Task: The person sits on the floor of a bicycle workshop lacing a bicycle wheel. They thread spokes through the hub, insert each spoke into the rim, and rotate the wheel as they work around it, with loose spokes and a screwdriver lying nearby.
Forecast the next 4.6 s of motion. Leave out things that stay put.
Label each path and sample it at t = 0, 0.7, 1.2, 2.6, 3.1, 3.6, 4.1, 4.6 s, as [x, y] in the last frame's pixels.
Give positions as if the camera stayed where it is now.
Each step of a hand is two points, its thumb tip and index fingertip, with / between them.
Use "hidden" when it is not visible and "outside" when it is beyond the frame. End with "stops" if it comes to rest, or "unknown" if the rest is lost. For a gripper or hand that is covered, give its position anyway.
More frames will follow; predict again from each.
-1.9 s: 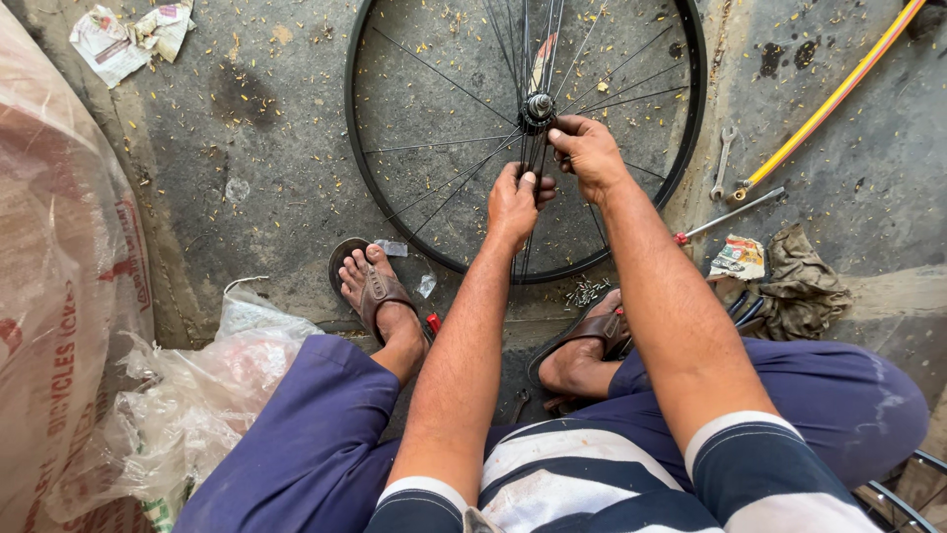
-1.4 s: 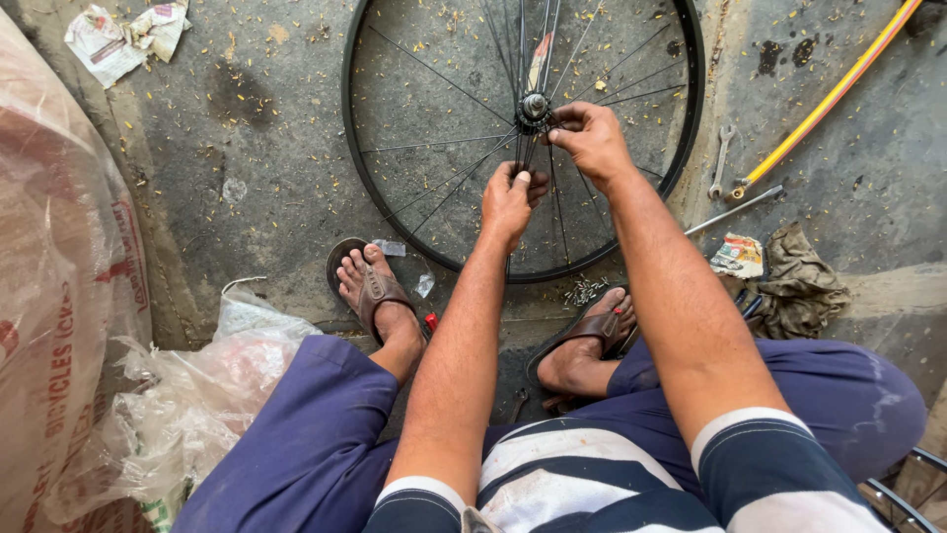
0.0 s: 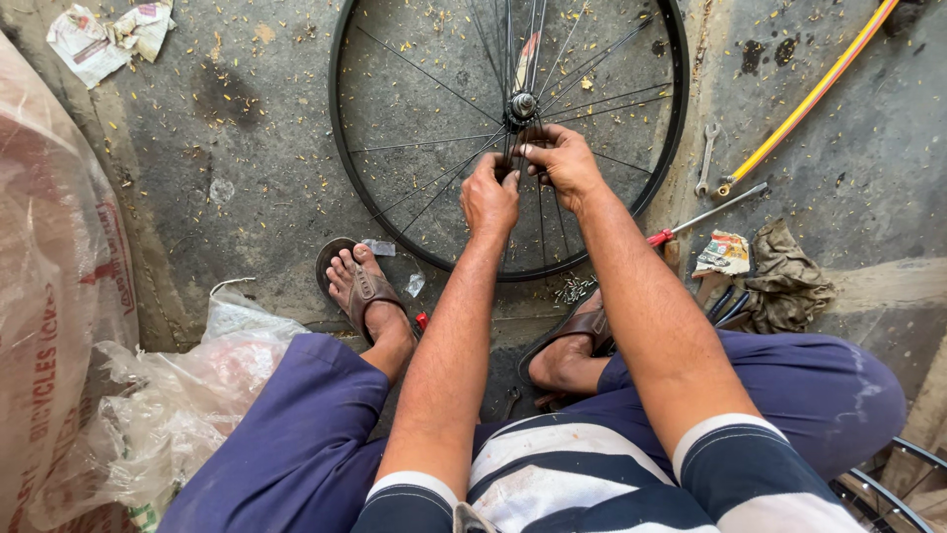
black bicycle rim: [509, 101] [509, 101] [509, 101] [509, 101] [509, 101] [509, 101] [509, 101] [527, 76]
wheel hub with spokes: [521, 110] [532, 115] [528, 114] [533, 113] [530, 111] [525, 108] [513, 106] [502, 97]
left hand: [518, 164]/[506, 155] [530, 178]/[516, 148] [512, 73]/[499, 57] [485, 176]/[481, 163] [486, 163]/[481, 152] [527, 186]/[511, 188] [559, 185]/[544, 188] [542, 176]/[526, 167]
right hand: [512, 138]/[512, 124] [514, 142]/[526, 135] [505, 137]/[508, 131] [495, 128]/[487, 120] [514, 117]/[500, 128] [533, 121]/[512, 137] [597, 145]/[621, 145] [678, 122]/[683, 134]

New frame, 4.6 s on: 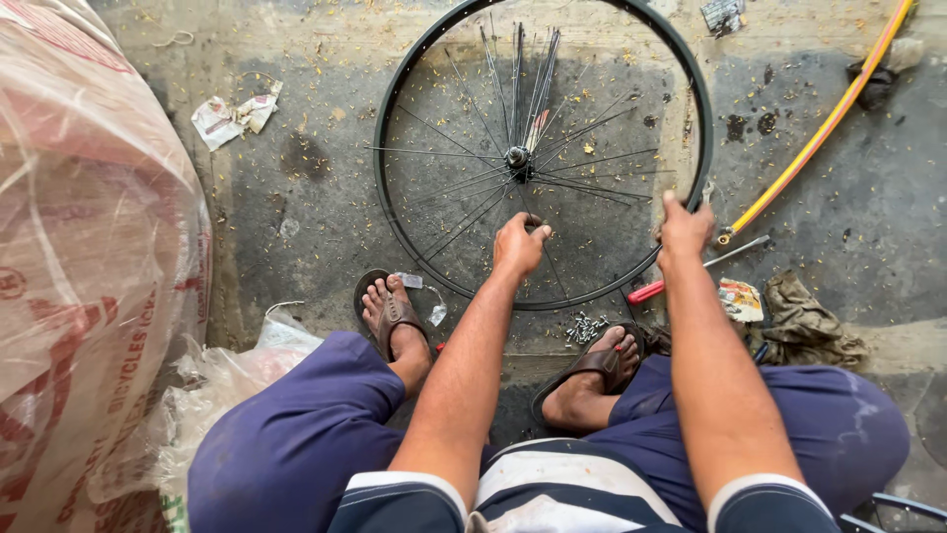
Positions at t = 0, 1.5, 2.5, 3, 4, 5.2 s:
black bicycle rim: [543, 148] [565, 262] [576, 256] [586, 263] [594, 293] [580, 232]
left hand: [553, 224]/[540, 218] [546, 234]/[533, 222] [573, 242]/[555, 216] [550, 243]/[536, 227] [560, 251]/[529, 218] [554, 258]/[529, 221]
right hand: [669, 177]/[676, 188] [789, 241]/[782, 239] [791, 233]/[762, 269] [798, 235]/[776, 256] [731, 230]/[735, 229] [746, 196]/[739, 220]

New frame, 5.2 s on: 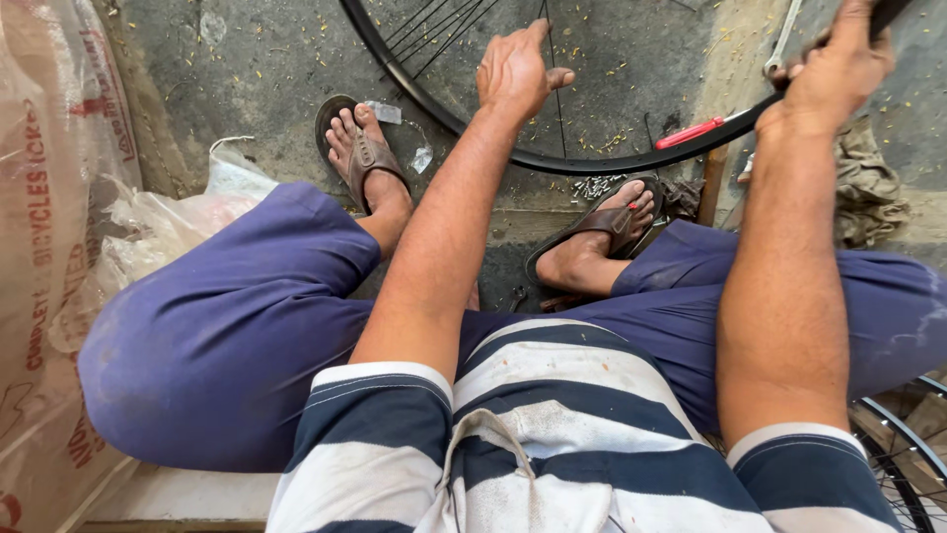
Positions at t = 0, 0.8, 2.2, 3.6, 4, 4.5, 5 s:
black bicycle rim: [614, 37] [609, 49] outside outside outside outside outside
left hand: [576, 74]/[548, 16] [579, 75]/[550, 18] [523, 85]/[565, 60] [532, 61]/[561, 17] [561, 56]/[584, 26] [559, 64]/[587, 35] [563, 68]/[589, 34]

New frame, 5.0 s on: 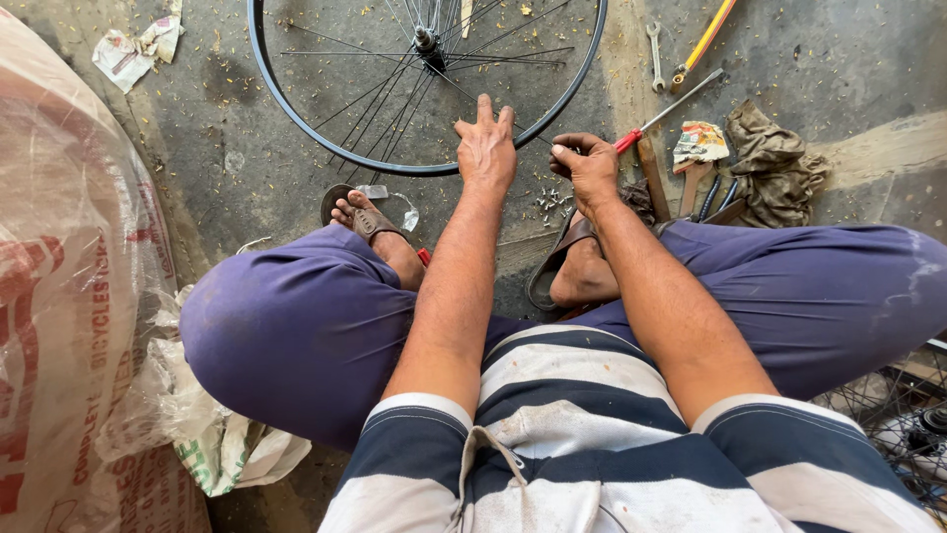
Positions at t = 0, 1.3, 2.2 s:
black bicycle rim: [426, 30] [429, 14] [434, 10]
left hand: [498, 123]/[510, 98] [501, 123]/[512, 97] [528, 148]/[505, 86]
right hand: [545, 134]/[547, 126] [561, 102]/[551, 142] [565, 94]/[560, 120]

